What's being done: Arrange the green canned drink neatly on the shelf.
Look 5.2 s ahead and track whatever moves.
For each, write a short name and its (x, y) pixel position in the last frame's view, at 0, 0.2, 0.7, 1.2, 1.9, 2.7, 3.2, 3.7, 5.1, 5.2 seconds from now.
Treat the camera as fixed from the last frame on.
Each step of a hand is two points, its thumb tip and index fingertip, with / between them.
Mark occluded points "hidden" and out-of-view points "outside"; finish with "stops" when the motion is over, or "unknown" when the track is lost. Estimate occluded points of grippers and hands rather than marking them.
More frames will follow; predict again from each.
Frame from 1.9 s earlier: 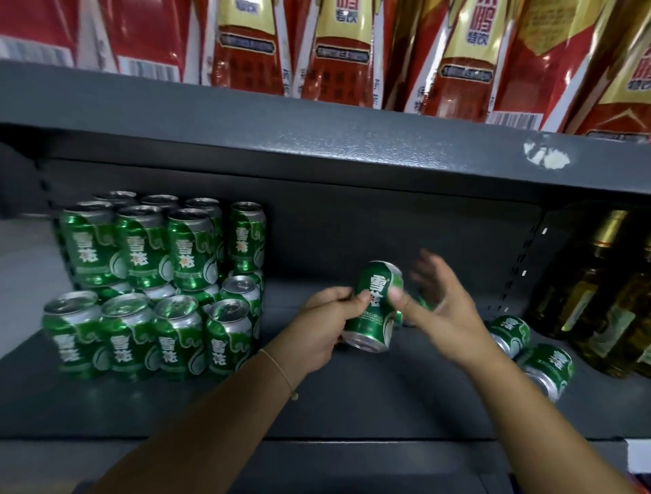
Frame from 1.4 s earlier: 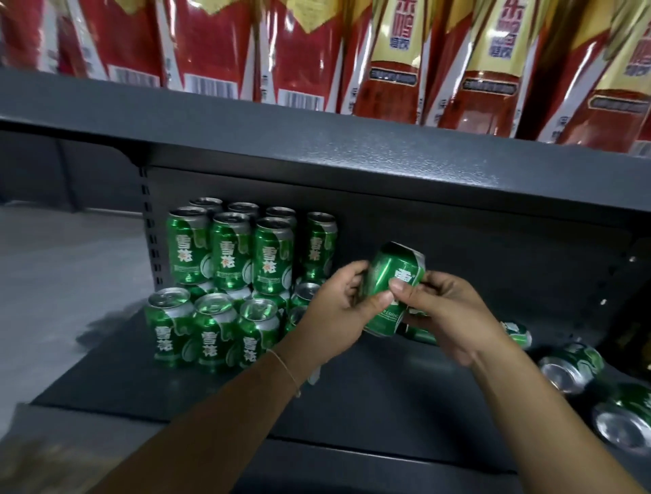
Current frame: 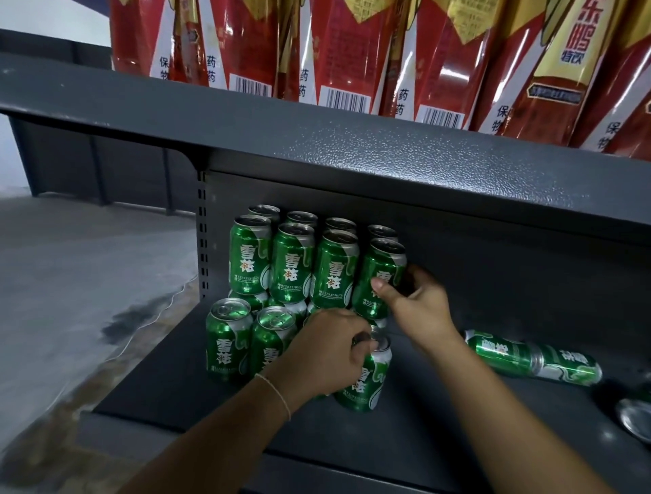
green beer can: (637, 413) (637, 413) (637, 413) (637, 413) (637, 413) outside (592, 387) (482, 324) (290, 268) (293, 268)
left hand: (376, 337)/(370, 336) (376, 337)/(370, 335) (375, 337)/(369, 330) (457, 342)/(461, 329) outside outside outside (541, 343)/(540, 331) (213, 309)/(213, 265) (217, 308)/(214, 264)
right hand: (372, 280)/(385, 278) (372, 279)/(382, 275) (380, 280)/(389, 271) (484, 310)/(490, 296) outside outside outside (555, 325)/(522, 326) (210, 268)/(234, 250) (215, 270)/(239, 250)

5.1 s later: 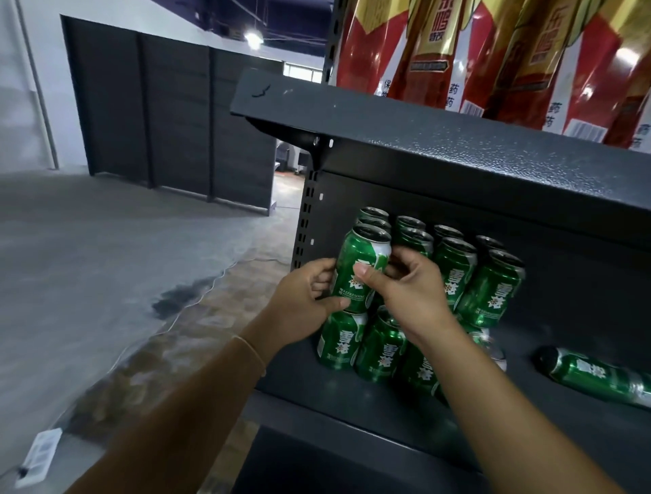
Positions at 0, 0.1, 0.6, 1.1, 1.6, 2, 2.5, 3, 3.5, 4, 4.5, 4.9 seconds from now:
green beer can: outside outside outside outside outside outside outside outside outside outside (549, 294) (452, 283)
left hand: (347, 304)/(344, 263) (349, 303)/(342, 262) (351, 304)/(344, 266) (336, 288)/(335, 252) (516, 308)/(529, 287) outside outside outside outside outside/(644, 328) (524, 320)/(507, 282) (420, 313)/(414, 286)
right hand: (354, 267)/(370, 251) (356, 268)/(372, 252) (357, 269)/(380, 248) (382, 260)/(399, 242) (561, 293)/(555, 286) outside outside outside outside outside (559, 312)/(560, 295) (446, 296)/(468, 268)

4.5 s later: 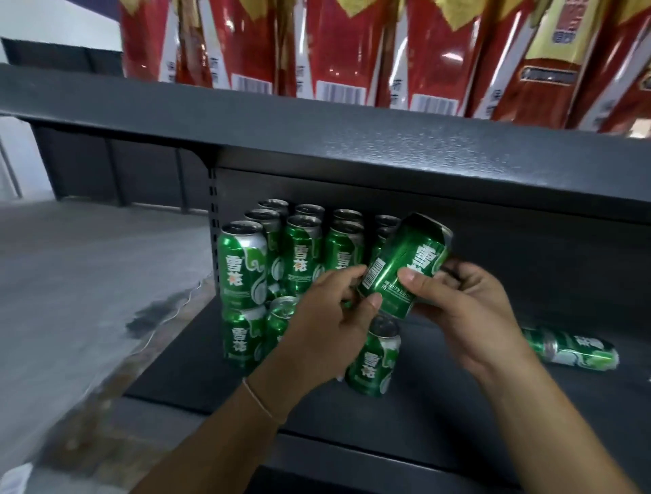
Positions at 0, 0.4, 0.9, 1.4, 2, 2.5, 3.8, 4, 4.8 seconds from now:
green beer can: (406, 265) (325, 266) (298, 270) (293, 270) stops
green beer can: (533, 342) (533, 342) (533, 342) (533, 342) (533, 342) hidden (494, 336) (505, 328) (506, 333)
left hand: (377, 295)/(369, 258) (283, 301)/(283, 273) (251, 314)/(265, 292) (253, 316)/(266, 289) (253, 314)/(265, 286) (386, 319)/(402, 303) (477, 341)/(481, 325) (487, 314)/(477, 309) (494, 297)/(485, 285)
right hand: (404, 281)/(413, 264) (305, 280)/(341, 248) (280, 286)/(299, 255) (275, 285)/(301, 251) (272, 288)/(301, 253) (431, 296)/(440, 282) (493, 348)/(502, 301) (494, 341)/(513, 301) (505, 352)/(497, 312)

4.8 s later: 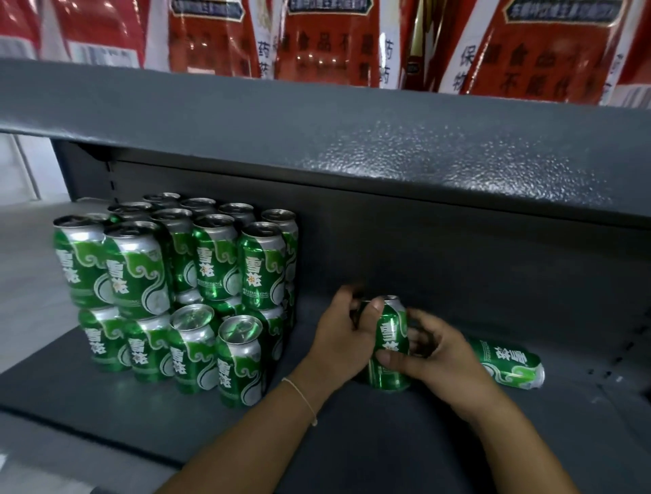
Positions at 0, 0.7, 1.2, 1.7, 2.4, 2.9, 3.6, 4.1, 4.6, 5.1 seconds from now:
green beer can: (389, 342) (242, 303) (165, 281) (168, 276) (176, 277) (184, 277) (190, 279) stops
green beer can: (509, 364) (509, 364) (509, 364) (509, 364) (509, 364) (509, 364) (509, 364) (509, 364) (479, 359) (465, 352)
left hand: (377, 301)/(373, 287) (216, 277)/(237, 256) (118, 324)/(145, 299) (130, 352)/(159, 321) (134, 347)/(159, 312) (122, 344)/(153, 316) (342, 332)/(361, 305) (459, 347)/(466, 326) (451, 365)/(458, 343) (438, 367)/(448, 349)
right hand: (381, 364)/(384, 318) (227, 338)/(263, 284) (143, 307)/(192, 262) (130, 293)/(202, 256) (156, 296)/(180, 257) (169, 284)/(224, 248) (404, 303)/(420, 288) (510, 344)/(540, 346) (477, 357)/(516, 338) (490, 354)/(509, 320)

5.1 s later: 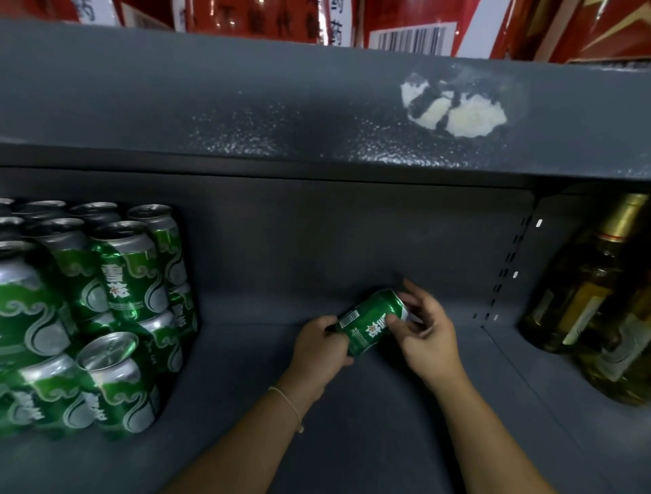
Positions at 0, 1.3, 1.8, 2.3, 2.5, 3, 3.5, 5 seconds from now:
green beer can: (371, 321) (278, 294) (101, 284) (98, 304) (111, 304) (90, 307) (113, 304) (108, 308)
left hand: (344, 341)/(352, 322) (297, 338)/(261, 319) (107, 368)/(49, 282) (13, 414)/(61, 371) (49, 432)/(85, 399) (70, 459)/(100, 411) (76, 459)/(100, 418) (132, 419)/(157, 380)
right hand: (389, 319)/(400, 285) (264, 328)/(281, 269) (48, 336)/(120, 278) (76, 342)/(94, 287) (82, 341)/(113, 283) (43, 354)/(101, 281) (47, 374)/(117, 311) (178, 348)/(211, 312)

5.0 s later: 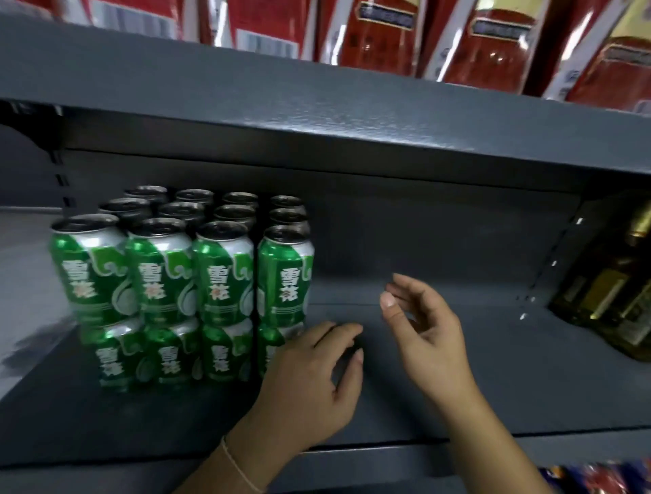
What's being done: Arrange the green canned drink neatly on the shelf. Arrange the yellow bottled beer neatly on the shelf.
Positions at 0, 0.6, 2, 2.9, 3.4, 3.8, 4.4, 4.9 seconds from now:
yellow beer bottle with gold foil neck: hidden outside outside (432, 270) (378, 262) (371, 255) (369, 251) (368, 250)
left hand: (361, 353)/(363, 329) (549, 294)/(540, 267) outside (438, 306)/(402, 273) (386, 288)/(372, 274) (381, 287)/(365, 272) (380, 311)/(356, 278) (380, 310)/(356, 282)
right hand: (385, 303)/(387, 280) (575, 284)/(573, 268) outside (424, 233)/(424, 218) (379, 240)/(384, 221) (379, 246)/(377, 227) (380, 267)/(373, 264) (380, 274)/(373, 269)

